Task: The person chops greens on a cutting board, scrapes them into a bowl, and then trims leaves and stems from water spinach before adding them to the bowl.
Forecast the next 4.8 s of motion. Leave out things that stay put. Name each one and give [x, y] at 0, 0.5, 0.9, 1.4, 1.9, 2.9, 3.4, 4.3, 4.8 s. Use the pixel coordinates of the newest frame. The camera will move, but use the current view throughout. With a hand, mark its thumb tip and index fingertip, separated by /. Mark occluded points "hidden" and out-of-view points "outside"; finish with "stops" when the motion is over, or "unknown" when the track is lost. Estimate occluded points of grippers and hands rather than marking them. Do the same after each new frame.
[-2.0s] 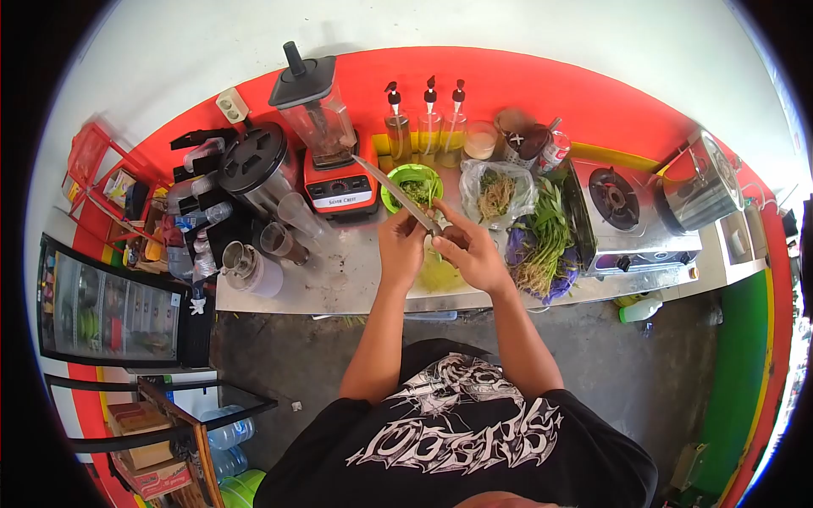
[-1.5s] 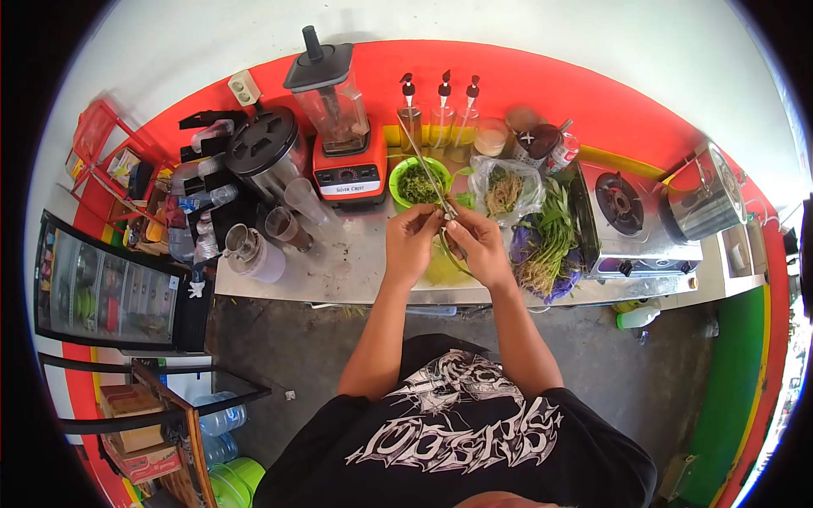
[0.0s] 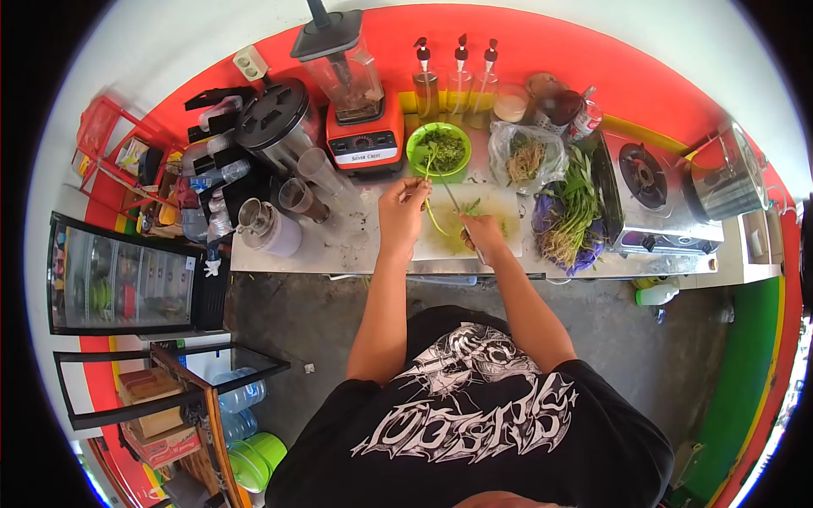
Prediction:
long kitchen knife: [460, 213] [497, 155] [482, 163] [486, 164] [499, 196] [500, 170] [477, 167] [488, 197] [469, 219]
long water spinach stalk: [431, 213] [439, 219] [446, 226] [468, 225] [468, 233] [436, 205] [479, 208] [439, 218] [436, 224]
left hand: [426, 180]/[430, 180] [446, 175]/[449, 172] [454, 174]/[460, 177] [477, 197]/[480, 192] [482, 197]/[484, 196] [439, 180]/[439, 174] [476, 194]/[476, 187] [444, 195]/[444, 187] [433, 209]/[434, 204]
right hand: [461, 210]/[461, 225] [505, 172]/[485, 170] [499, 181]/[482, 168] [503, 186]/[479, 188] [505, 200]/[500, 220] [514, 192]/[504, 175] [495, 195]/[482, 179] [498, 193]/[490, 211] [474, 219]/[470, 230]

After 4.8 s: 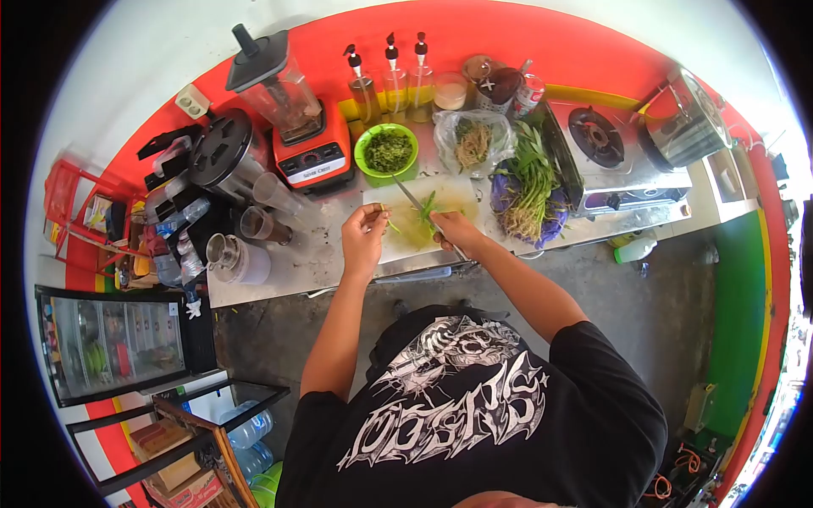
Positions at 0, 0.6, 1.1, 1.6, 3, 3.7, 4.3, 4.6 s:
long kitchen knife: [426, 213] [447, 219] [399, 223] [414, 224] [440, 232] [428, 224] [437, 203] [425, 218]
long water spinach stalk: [391, 225] [381, 234] [376, 232] [371, 231] [425, 230] [423, 227] [402, 212] [397, 199]
small leafy sprig: [423, 216] [427, 212] [384, 219] [388, 208] stops
left hand: [385, 211]/[386, 206] [373, 221]/[374, 218] unknown
right hand: [430, 212]/[429, 223] [455, 239]/[464, 226] [405, 247]/[412, 233] [422, 246]/[429, 234] [453, 253]/[464, 252] [441, 249]/[451, 246] [453, 231]/[462, 234] [456, 238]/[454, 222]

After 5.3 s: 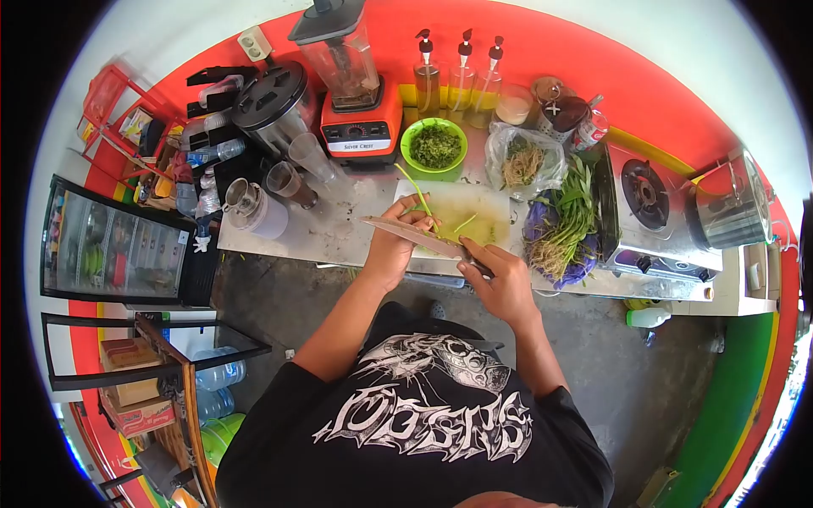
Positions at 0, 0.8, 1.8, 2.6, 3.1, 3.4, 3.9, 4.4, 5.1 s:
long kitchen knife: [429, 243] [422, 242] [414, 243] [419, 242] [423, 239] [424, 239] [426, 238] [416, 237] [413, 235]
long water spinach stalk: [418, 192] [405, 193] [395, 200] [412, 205] [419, 215] [425, 221] [429, 224] [426, 230] [428, 234]
left hand: [430, 216]/[426, 195] [419, 218]/[422, 198] [405, 211]/[413, 210] [413, 206]/[419, 210] [414, 204]/[421, 209] [420, 209]/[427, 212] [424, 215]/[428, 220] [415, 214]/[423, 218] [411, 211]/[420, 216]
right hand: [464, 263]/[468, 237] [457, 264]/[461, 238] [448, 262]/[451, 239] [451, 262]/[455, 236] [455, 262]/[461, 237] [456, 261]/[461, 237] [455, 260]/[460, 236] [446, 261]/[451, 236] [447, 257]/[447, 232]

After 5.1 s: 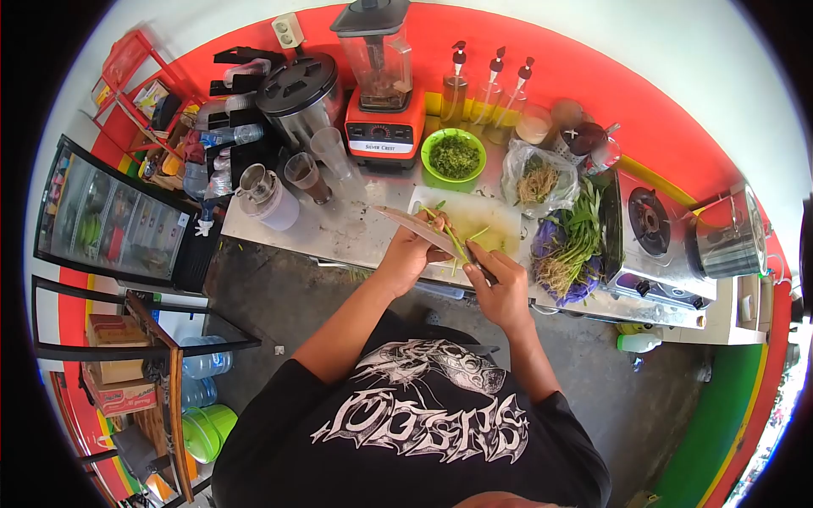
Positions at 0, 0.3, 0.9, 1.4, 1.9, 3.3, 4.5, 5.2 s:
long kitchen knife: [438, 239] [443, 238] [446, 238] [447, 241] [454, 229] [544, 230] [430, 220] [423, 221]
long water spinach stalk: [453, 239] [459, 244] [463, 246] [469, 258] [474, 249] [441, 222] [434, 240] [434, 240]
short green stem piece: [478, 234] [478, 234] [478, 234] [478, 234] [478, 234] [478, 234] [418, 187] [404, 182]
left hand: [439, 215]/[446, 221] [450, 219]/[454, 226] [453, 221]/[455, 228] [455, 228]/[455, 232] [451, 234]/[467, 233] [448, 225]/[440, 214] [422, 190]/[426, 189] [407, 189]/[412, 185]
right hand: [469, 264]/[472, 239] [473, 263]/[474, 237] [476, 265]/[476, 241] [472, 267]/[475, 244] [477, 261]/[486, 236] [554, 264]/[564, 250] [461, 239]/[465, 223] [455, 240]/[458, 219]

